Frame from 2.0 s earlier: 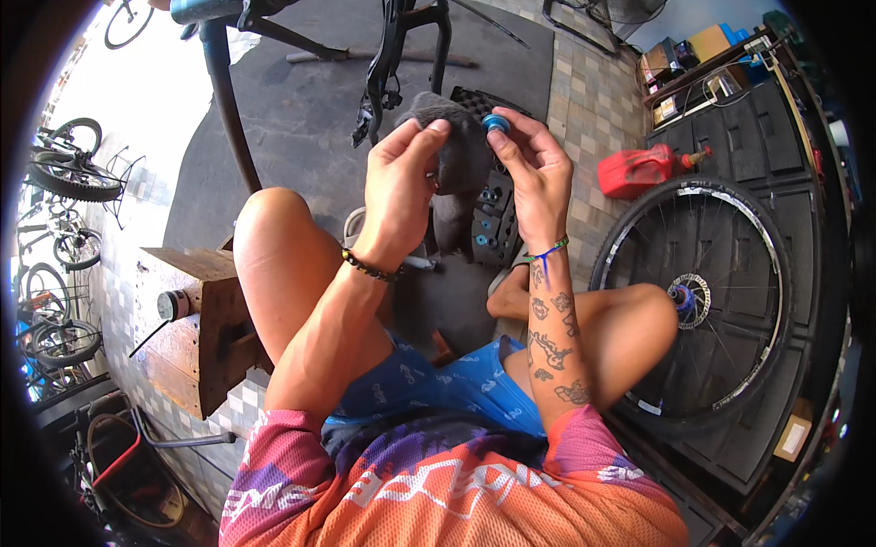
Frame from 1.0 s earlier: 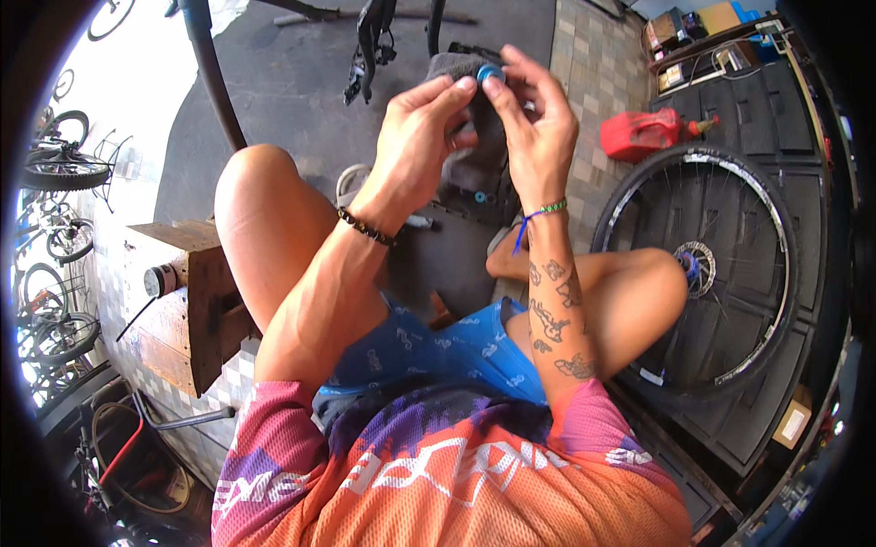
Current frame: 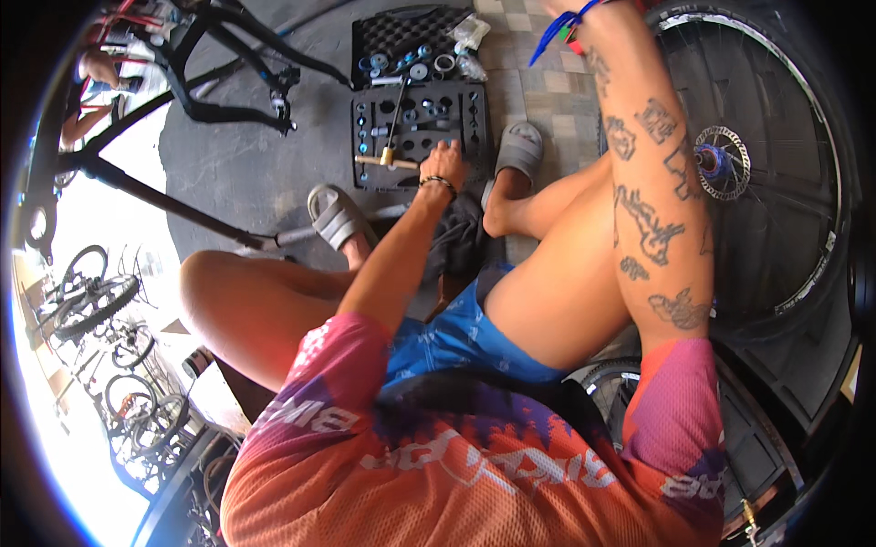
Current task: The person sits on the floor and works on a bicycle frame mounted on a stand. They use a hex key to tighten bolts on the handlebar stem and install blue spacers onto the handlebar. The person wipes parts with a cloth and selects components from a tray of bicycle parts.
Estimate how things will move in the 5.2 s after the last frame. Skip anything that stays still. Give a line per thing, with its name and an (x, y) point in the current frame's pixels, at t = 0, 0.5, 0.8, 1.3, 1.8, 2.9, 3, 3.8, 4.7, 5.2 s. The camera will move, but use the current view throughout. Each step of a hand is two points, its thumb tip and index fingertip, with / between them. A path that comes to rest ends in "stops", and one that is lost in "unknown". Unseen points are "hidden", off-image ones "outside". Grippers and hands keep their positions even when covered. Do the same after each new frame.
dark gray cloth: (456, 246) (456, 246) (456, 246) (456, 246) (456, 246) (456, 246) (456, 246) (455, 195) (417, 152) (417, 152)
black bicycle swingarm: (260, 34) (260, 34) (260, 34) (260, 34) (260, 34) (260, 34) (260, 34) (260, 34) (260, 34) (213, 10)
left hand: (467, 165)/(457, 149) (458, 134)/(457, 141) outside outside outside outside outside (439, 189)/(424, 190) (386, 48)/(372, 62) (237, 0)/(195, 18)
right hand: outside outside outside outside outside outside outside outside (418, 1)/outside outside

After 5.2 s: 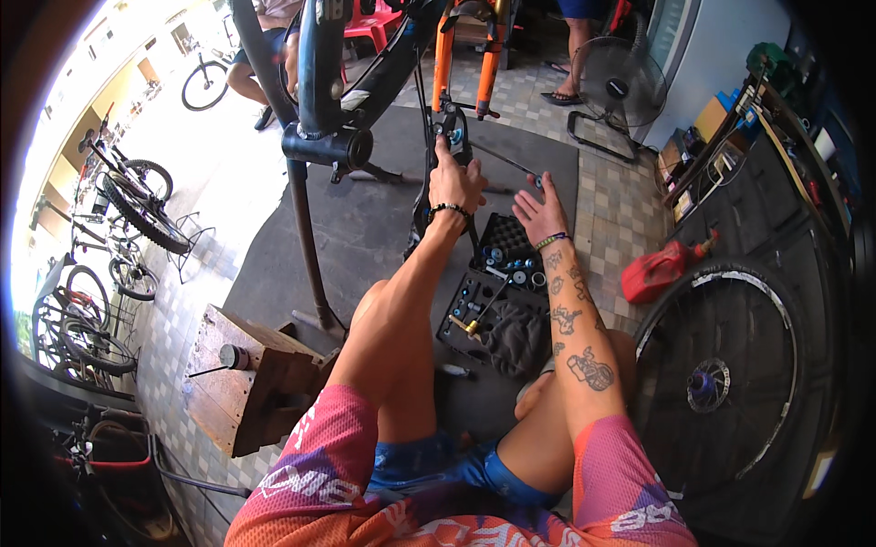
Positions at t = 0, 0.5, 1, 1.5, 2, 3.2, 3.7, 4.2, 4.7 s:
blue round spacer: (539, 183) (562, 154) (561, 158) (586, 196) (579, 173) (656, 197) (638, 194) (557, 169) (523, 156)
small dark bearing ring: hidden hidden hidden hidden (625, 196) (658, 216) (642, 213) (557, 174) (535, 161)
black bicycle swingarm: (452, 150) (464, 167) (465, 169) (488, 182) stops
long threaded metal rod: (504, 160) (504, 160) (517, 154) (549, 175) (595, 175) (587, 180) stops
left hand: (477, 164)/(439, 143) (493, 188)/(451, 143) (494, 176)/(460, 150) (531, 188)/(493, 151) (531, 171)/(516, 157) (520, 166)/(502, 146) (518, 167)/(500, 147) (522, 170)/(503, 147) (533, 175)/(511, 147)
right hand: (546, 172)/(527, 177) (573, 149)/(562, 148) (583, 148)/(567, 149) (636, 188)/(622, 181) (610, 191)/(611, 175) (654, 216)/(666, 192) (641, 216)/(646, 191) (546, 193)/(573, 165) (539, 169)/(550, 161)

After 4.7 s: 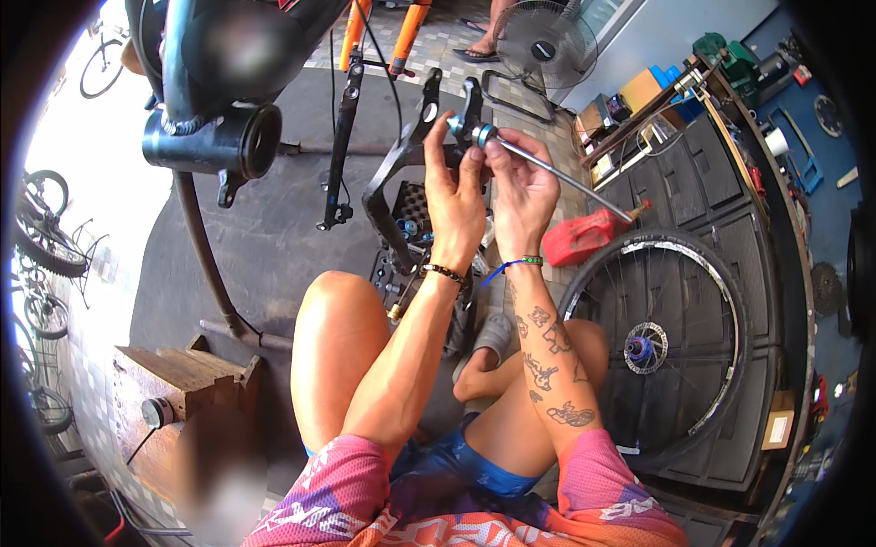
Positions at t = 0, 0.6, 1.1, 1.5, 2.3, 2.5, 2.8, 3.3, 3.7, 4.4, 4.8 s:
blue round spacer: (486, 135) (492, 132) (497, 132) (461, 129) stops
small dark bearing ring: (478, 133) (491, 130) (497, 130) (479, 127) (447, 124) stops
black bicycle swingarm: (427, 153) (435, 154) (435, 154) (452, 161) (362, 171) (338, 175) (359, 171) (395, 166) (416, 158) (427, 153) (426, 155)
long threaded metal rod: (550, 170) (550, 170) (550, 170) (550, 170) (550, 170) (550, 170) (456, 167) (489, 155) (502, 149) (511, 132) (507, 136)
left hand: (479, 151)/(451, 116) (493, 153)/(460, 116) (489, 155)/(456, 117) (506, 159)/(467, 119) (413, 165)/(382, 124) (394, 172)/(364, 135) (412, 166)/(380, 130) (371, 134)/(352, 110) (403, 159)/(383, 121) (410, 152)/(417, 118) (410, 151)/(419, 120)
right hand: (489, 146)/(501, 135) (497, 136)/(510, 130) (495, 145)/(516, 130) (527, 177)/(541, 172) (380, 205)/(381, 193) (401, 241)/(399, 227) (440, 157)/(448, 154) (458, 148)/(467, 147) (465, 139)/(473, 139) (479, 130)/(486, 122) (476, 134)/(483, 124)

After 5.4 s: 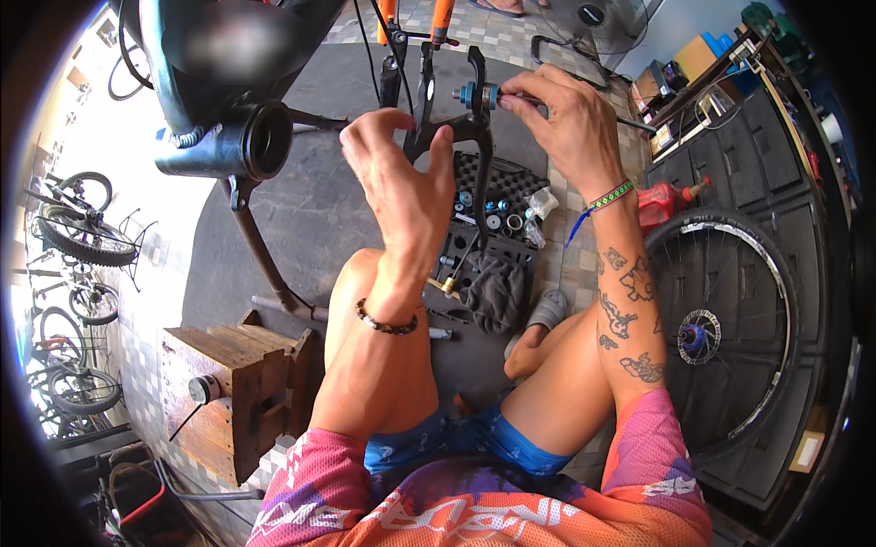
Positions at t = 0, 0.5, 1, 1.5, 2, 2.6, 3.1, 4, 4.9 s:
blue round spacer: (491, 97) (490, 95) (519, 90) (514, 86) (512, 86) (517, 89) (500, 89) (492, 92) (414, 84)
black bicycle swingarm: (454, 130) (440, 131) (472, 118) (475, 116) (469, 118) (472, 122) (458, 122) (443, 126) (375, 117)
long threaded metal rod: (542, 104) (540, 107) (562, 106) (561, 101) (583, 115) (568, 105) (559, 104) (552, 110) (519, 115)
left hand: (435, 131)/(396, 113) (491, 134)/(442, 86) (528, 117)/(484, 75) (527, 114)/(486, 77) (525, 112)/(483, 76) (526, 116)/(486, 82) (511, 118)/(470, 81) (494, 116)/(453, 84) (435, 100)/(394, 81)
right hand: (508, 100)/(514, 90) (507, 98)/(513, 92) (538, 95)/(545, 91) (533, 92)/(540, 86) (528, 92)/(536, 85) (535, 96)/(540, 86) (518, 94)/(522, 83) (501, 98)/(508, 91) (633, 201)/(628, 202)

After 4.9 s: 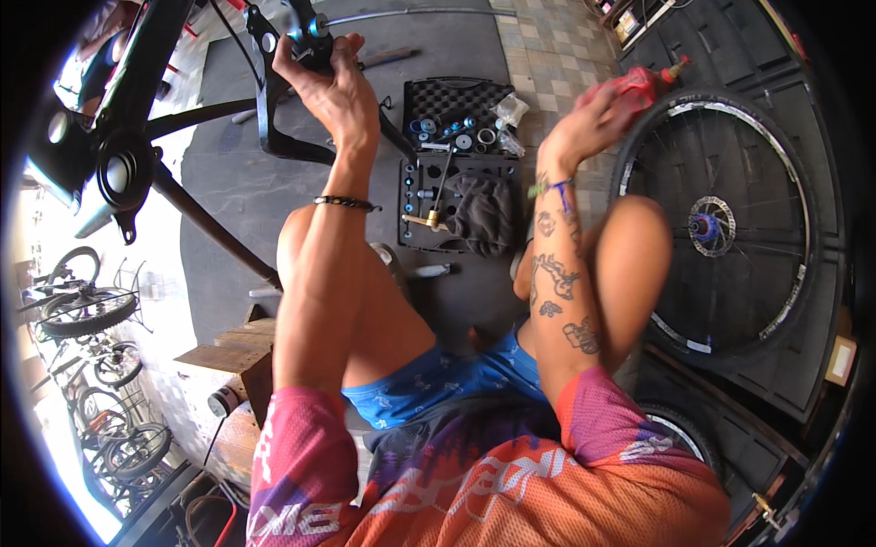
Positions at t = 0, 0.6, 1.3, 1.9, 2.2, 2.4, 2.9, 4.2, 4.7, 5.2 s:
dark gray cloth: (486, 212) (507, 180) (483, 65) stops
black cylinder with blue end: (456, 127) (456, 127) (460, 116) (476, 97) (471, 97) (463, 97) (447, 106) (445, 115) (502, 51) outside
black bicycle swingarm: (285, 79) (275, 87) (285, 81) (303, 62) (306, 62) (304, 64) (308, 60) (311, 65) (301, 76) (319, 70)
left hand: (343, 38)/(295, 37) (335, 49)/(287, 47) (345, 46)/(288, 44) (348, 42)/(302, 40) (352, 42)/(303, 41) (350, 43)/(300, 43) (353, 40)/(305, 39) (357, 37)/(301, 35) (363, 36)/(312, 36) (373, 32)/(326, 29)
right hand: (605, 85)/(601, 88) (537, 183)/(534, 195) (473, 123)/(481, 112) (470, 115)/(477, 107) (469, 115)/(472, 106) (464, 115)/(465, 106) (455, 124)/(458, 109) (456, 135)/(455, 120) (527, 75)/(515, 76) (592, 25)/(558, 12)

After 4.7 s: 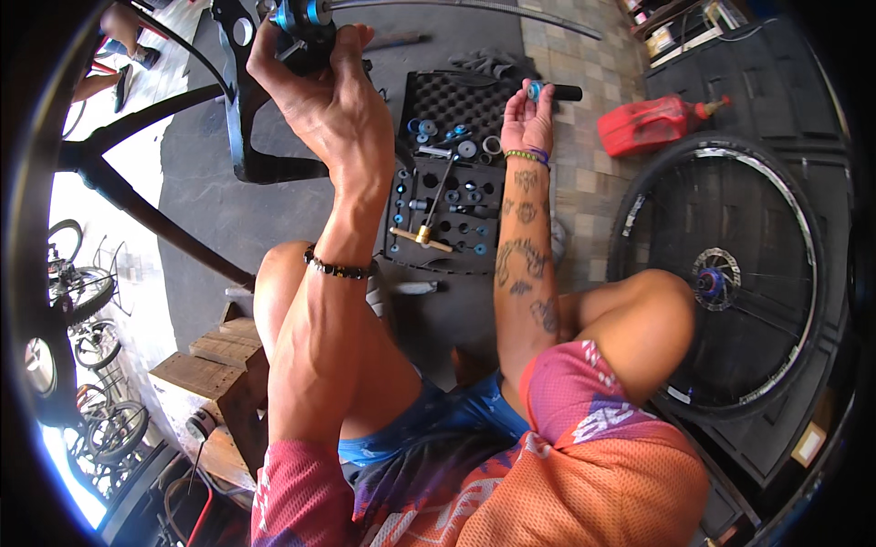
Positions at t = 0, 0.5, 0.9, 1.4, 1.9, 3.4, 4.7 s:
black cylinder with blue end: (554, 92) (649, 68) (658, 57) (526, 5) outside hidden hidden
black bicycle swingarm: (267, 85) (292, 75) (292, 78) (295, 76) (294, 79) (242, 152) (256, 146)
left hand: (354, 30)/(285, 27) (369, 26)/(306, 17) (365, 31)/(300, 17) (373, 30)/(305, 15) (374, 31)/(305, 14) (325, 21)/(258, 17) (340, 12)/(273, 5)
right hand: (553, 87)/(537, 85) (669, 71)/(620, 35) (659, 49)/(622, 21) outside (374, 3)/(374, 6) (488, 197)/(493, 200) (521, 109)/(517, 99)

